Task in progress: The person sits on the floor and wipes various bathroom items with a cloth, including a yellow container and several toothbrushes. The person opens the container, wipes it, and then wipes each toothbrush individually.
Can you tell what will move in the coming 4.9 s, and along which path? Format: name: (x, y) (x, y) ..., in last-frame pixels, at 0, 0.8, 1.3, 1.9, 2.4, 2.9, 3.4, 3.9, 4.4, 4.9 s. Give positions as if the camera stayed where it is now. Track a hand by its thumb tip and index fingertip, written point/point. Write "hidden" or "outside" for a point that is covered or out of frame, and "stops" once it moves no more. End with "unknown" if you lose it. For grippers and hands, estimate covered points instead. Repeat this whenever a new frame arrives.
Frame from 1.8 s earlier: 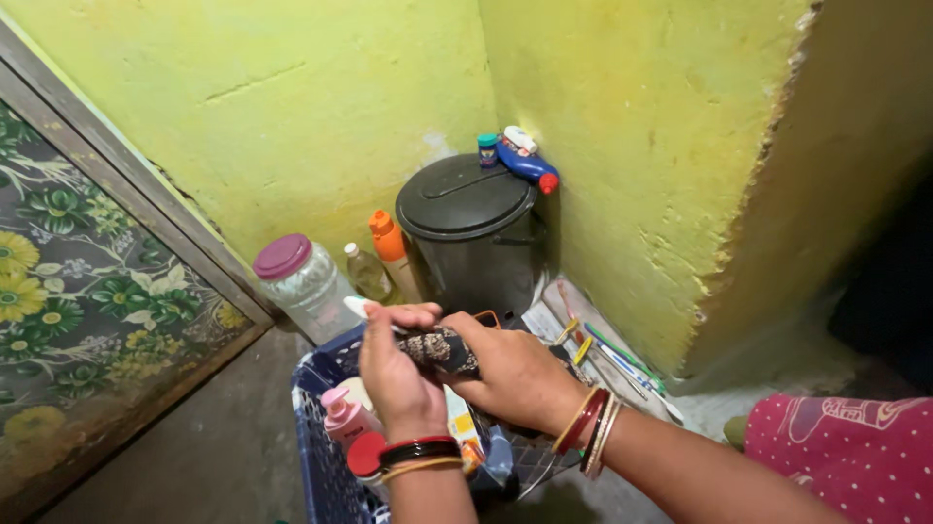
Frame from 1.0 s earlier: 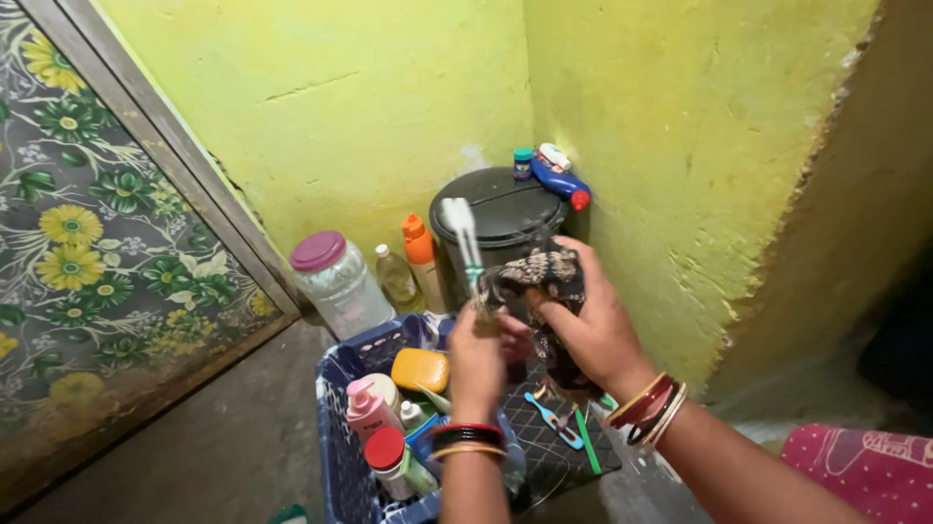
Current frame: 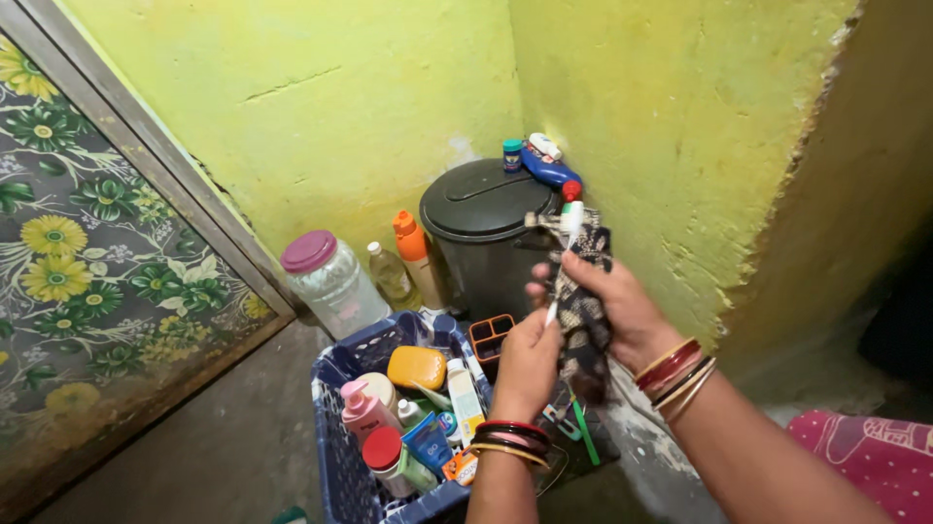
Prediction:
black patterned cloth: (583, 298) (528, 301) (504, 323) (464, 333) (454, 342) (477, 354) (556, 299) (578, 316) (567, 361) (558, 452)
white and teal toothbrush: (561, 277) (517, 245) (481, 254) (407, 304) (388, 336) (379, 363) (474, 320) (467, 343) (461, 335) (461, 335)
left hand: (563, 314)/(572, 331) (456, 338)/(492, 313) (420, 344)/(462, 312) (413, 287)/(450, 300) (319, 318)/(366, 318) (347, 316)/(374, 310) (482, 327)/(477, 324) (457, 346)/(457, 339) (463, 361)/(438, 346) (467, 372)/(458, 367)
right hand: (587, 245)/(561, 253) (516, 271)/(511, 283) (480, 306)/(475, 293) (458, 363)/(466, 325) (461, 369)/(464, 330) (476, 367)/(467, 321) (535, 290)/(545, 261) (560, 301)/(570, 283) (556, 358)/(565, 337) (568, 468)/(565, 445)

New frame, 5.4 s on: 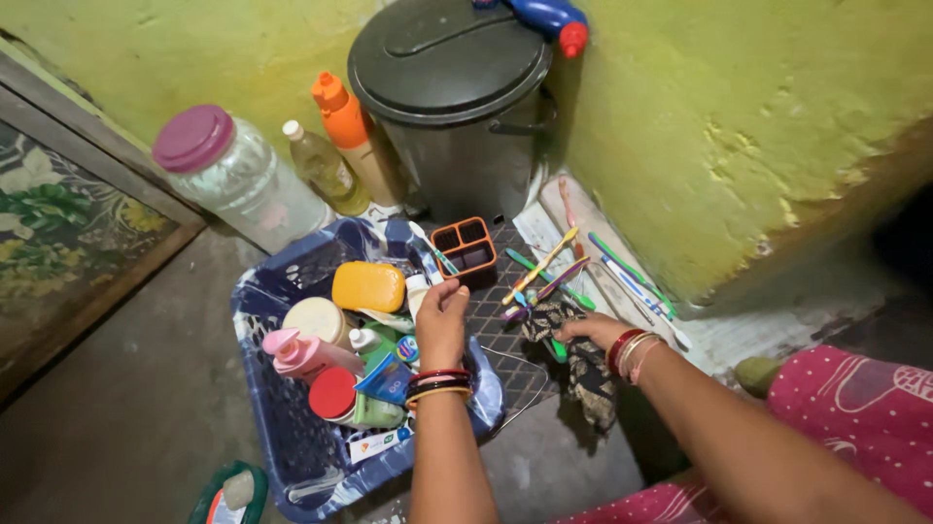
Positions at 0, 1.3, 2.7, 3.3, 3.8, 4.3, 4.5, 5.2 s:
black patterned cloth: (571, 357) (541, 310) (451, 287) (393, 287) (661, 136) (673, 194) (662, 189) (587, 224)
green toothbrush: (555, 345) (478, 253) (450, 209) (420, 150) (635, 286) (625, 244) (596, 270) (533, 318)
left hand: (464, 291)/(457, 284) (461, 255)/(461, 226) (370, 290)/(439, 228) (331, 279)/(402, 191) (695, 334)/(673, 235) (641, 281)/(633, 227) (612, 269)/(594, 229) (431, 275)/(459, 252)
right hand: (563, 334)/(560, 337) (518, 257)/(515, 208) (464, 339)/(434, 291) (436, 348)/(398, 302) (657, 135)/(673, 85) (711, 110)/(663, 137) (694, 113)/(640, 148) (614, 159)/(588, 146)

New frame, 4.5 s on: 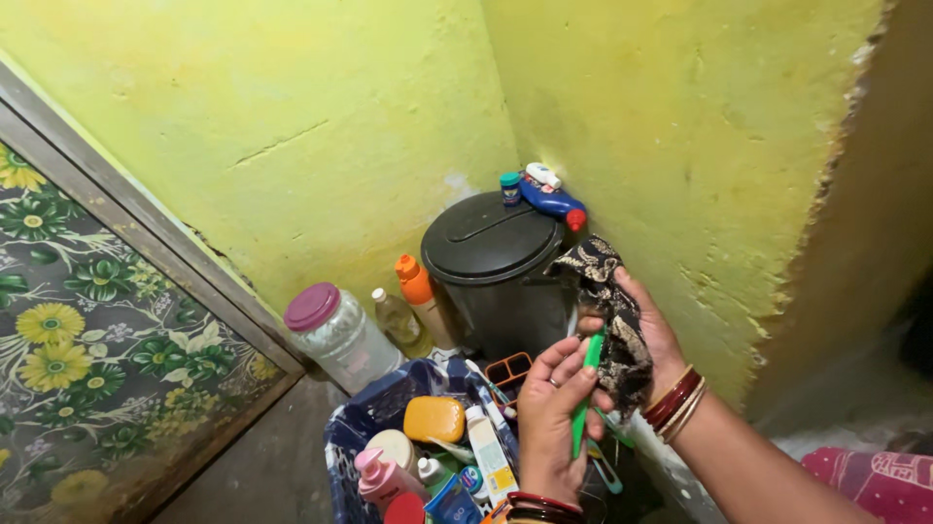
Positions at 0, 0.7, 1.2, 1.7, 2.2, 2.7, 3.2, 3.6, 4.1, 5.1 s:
black patterned cloth: (612, 317) (564, 341) (593, 333) (633, 318) (587, 367) (530, 360) (517, 381) (525, 366) (544, 340) (493, 417)
green toothbrush: (588, 378) (542, 416) (536, 356) (530, 296) (597, 286) (502, 353) (445, 368) (431, 378) (471, 377) (450, 364)
left hand: (588, 372)/(576, 347) (468, 382)/(487, 366) (560, 368)/(550, 349) (505, 363)/(524, 374) (564, 379)/(567, 384) (511, 355)/(508, 364) (429, 354)/(432, 355) (408, 370)/(417, 370) (463, 367)/(461, 364) (443, 362)/(447, 353)
right hand: (621, 272)/(593, 293) (570, 300)/(560, 293) (625, 270)/(582, 301) (646, 270)/(612, 277) (565, 306)/(550, 305) (523, 391)/(547, 388) (515, 406)/(521, 369) (540, 381)/(537, 344) (524, 351)/(511, 291) (500, 408)/(486, 380)

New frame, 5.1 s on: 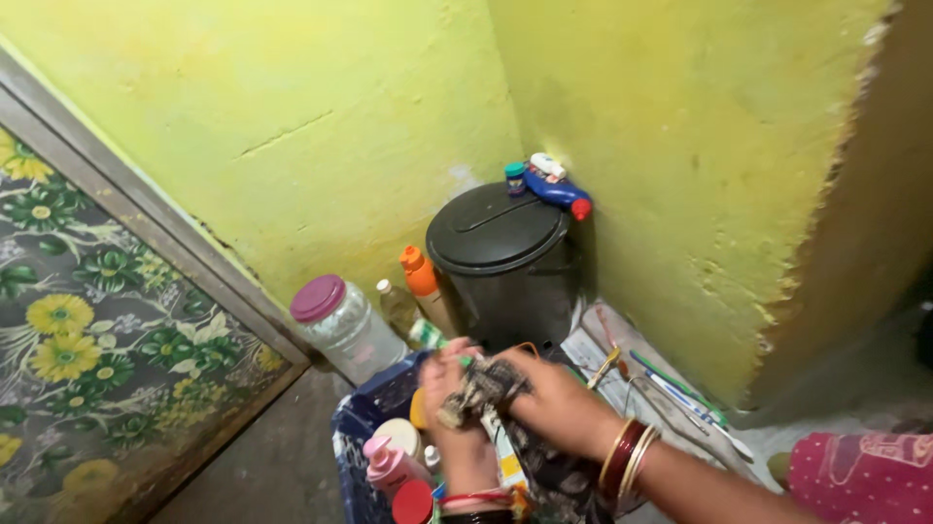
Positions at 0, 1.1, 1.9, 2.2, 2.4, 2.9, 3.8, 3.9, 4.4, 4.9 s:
black patterned cloth: (503, 408) (558, 337) (598, 377) (595, 401) (587, 439) (565, 473) (549, 333) (544, 438) (533, 462) (516, 363)
green toothbrush: (459, 357) hidden (479, 385) (485, 382) (490, 383) (499, 397) stops
purple and yellow toothbrush: (548, 426) (548, 426) (548, 426) (548, 426) (548, 426) (531, 421) (519, 384) (516, 375) (450, 419) (457, 396)
left hand: (453, 355)/(456, 346) (558, 370)/(553, 353) (470, 387)/(464, 377) (478, 386)/(461, 372) (484, 392)/(450, 377) (473, 404)/(470, 400) (523, 386)/(524, 374) (523, 374)/(523, 364) (397, 383)/(397, 379) (478, 364)/(469, 355)
right hand: (510, 399)/(496, 372) (563, 333)/(555, 297) (596, 324)/(588, 315) (593, 353)/(586, 341) (572, 397)/(576, 374) (569, 468)/(555, 448) (545, 357)/(553, 325) (520, 393)/(515, 351) (497, 467)/(476, 432) (508, 397)/(506, 338)

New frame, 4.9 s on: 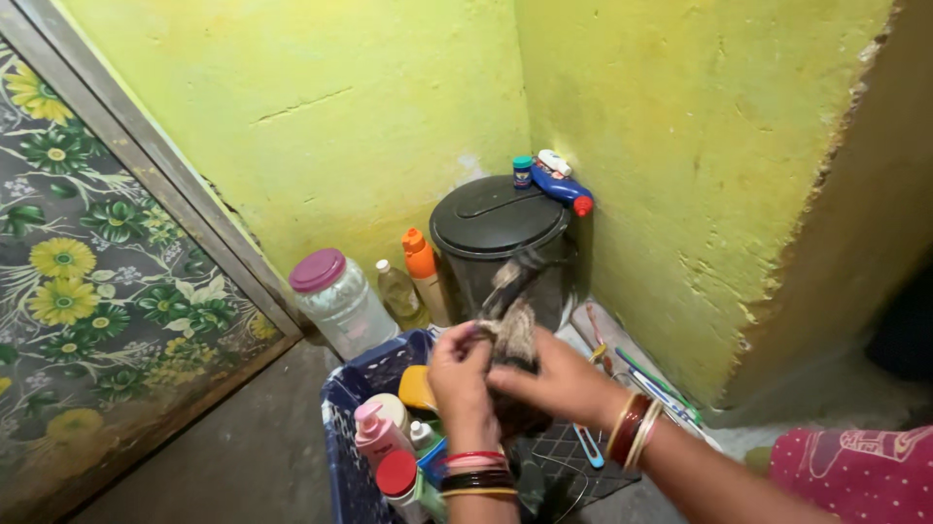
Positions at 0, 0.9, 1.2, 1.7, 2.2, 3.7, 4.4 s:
black patterned cloth: (513, 332) (537, 406) (527, 424) (544, 298) (621, 309) (563, 314) (497, 355)
purple and yellow toothbrush: (455, 359) (471, 321) (396, 352) (492, 345) (628, 335) (567, 262) (454, 321)
left hand: (475, 335)/(467, 326) (473, 318)/(492, 311) (402, 329)/(408, 326) (566, 348)/(562, 345) (624, 356)/(616, 325) (521, 342)/(504, 332) (460, 319)/(463, 309)
right hand: (505, 362)/(506, 309) (506, 370)/(486, 363) (492, 399)/(474, 380) (554, 312)/(540, 268) (626, 259)/(609, 246) (549, 294)/(545, 297) (493, 391)/(496, 348)

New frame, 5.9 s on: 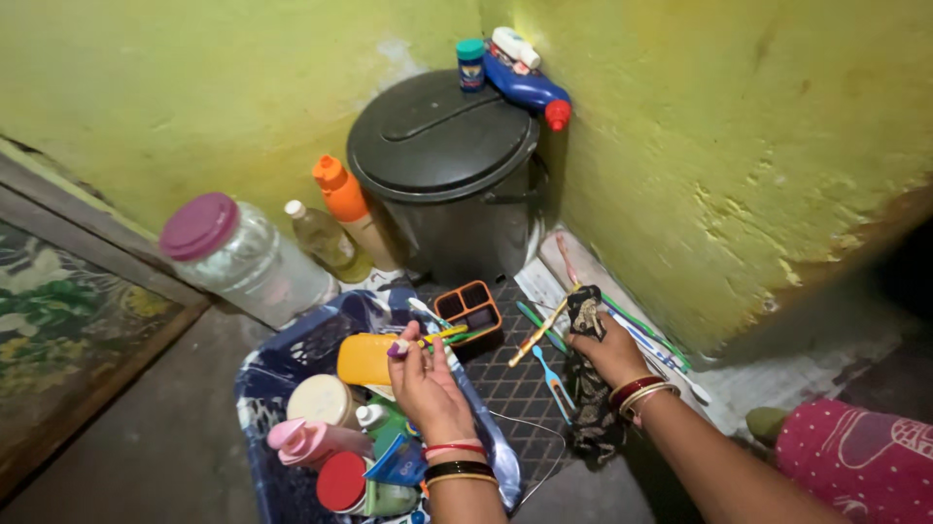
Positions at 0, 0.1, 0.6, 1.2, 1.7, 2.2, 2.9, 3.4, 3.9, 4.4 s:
black patterned cloth: (590, 378) (589, 376) (552, 348) (555, 345) (552, 334) (549, 347) (573, 385) (556, 367) stops
purple and yellow toothbrush: (430, 339) (429, 337) (452, 332) (452, 332) (452, 332) (452, 332) (452, 332) (451, 342) (447, 328) (447, 334)
orange and cream toothbrush: (541, 330) (541, 330) (541, 330) (541, 330) (539, 317) (522, 332) (541, 380) stops
left hand: (412, 345)/(406, 331) (417, 343)/(407, 329) (431, 337)/(404, 325) (408, 346)/(410, 341) (396, 344)/(403, 336) (469, 344)/(467, 338) (448, 377)/(432, 367) (439, 363)/(425, 347) (408, 334)/(408, 331) (461, 352)/(445, 341)
right hand: (571, 338)/(582, 323) (572, 337)/(582, 323) (551, 368)/(559, 342) (540, 337)/(547, 319) (543, 310)/(541, 303) (533, 312)/(529, 301) (550, 356)/(549, 345) (541, 345)/(542, 336) stops

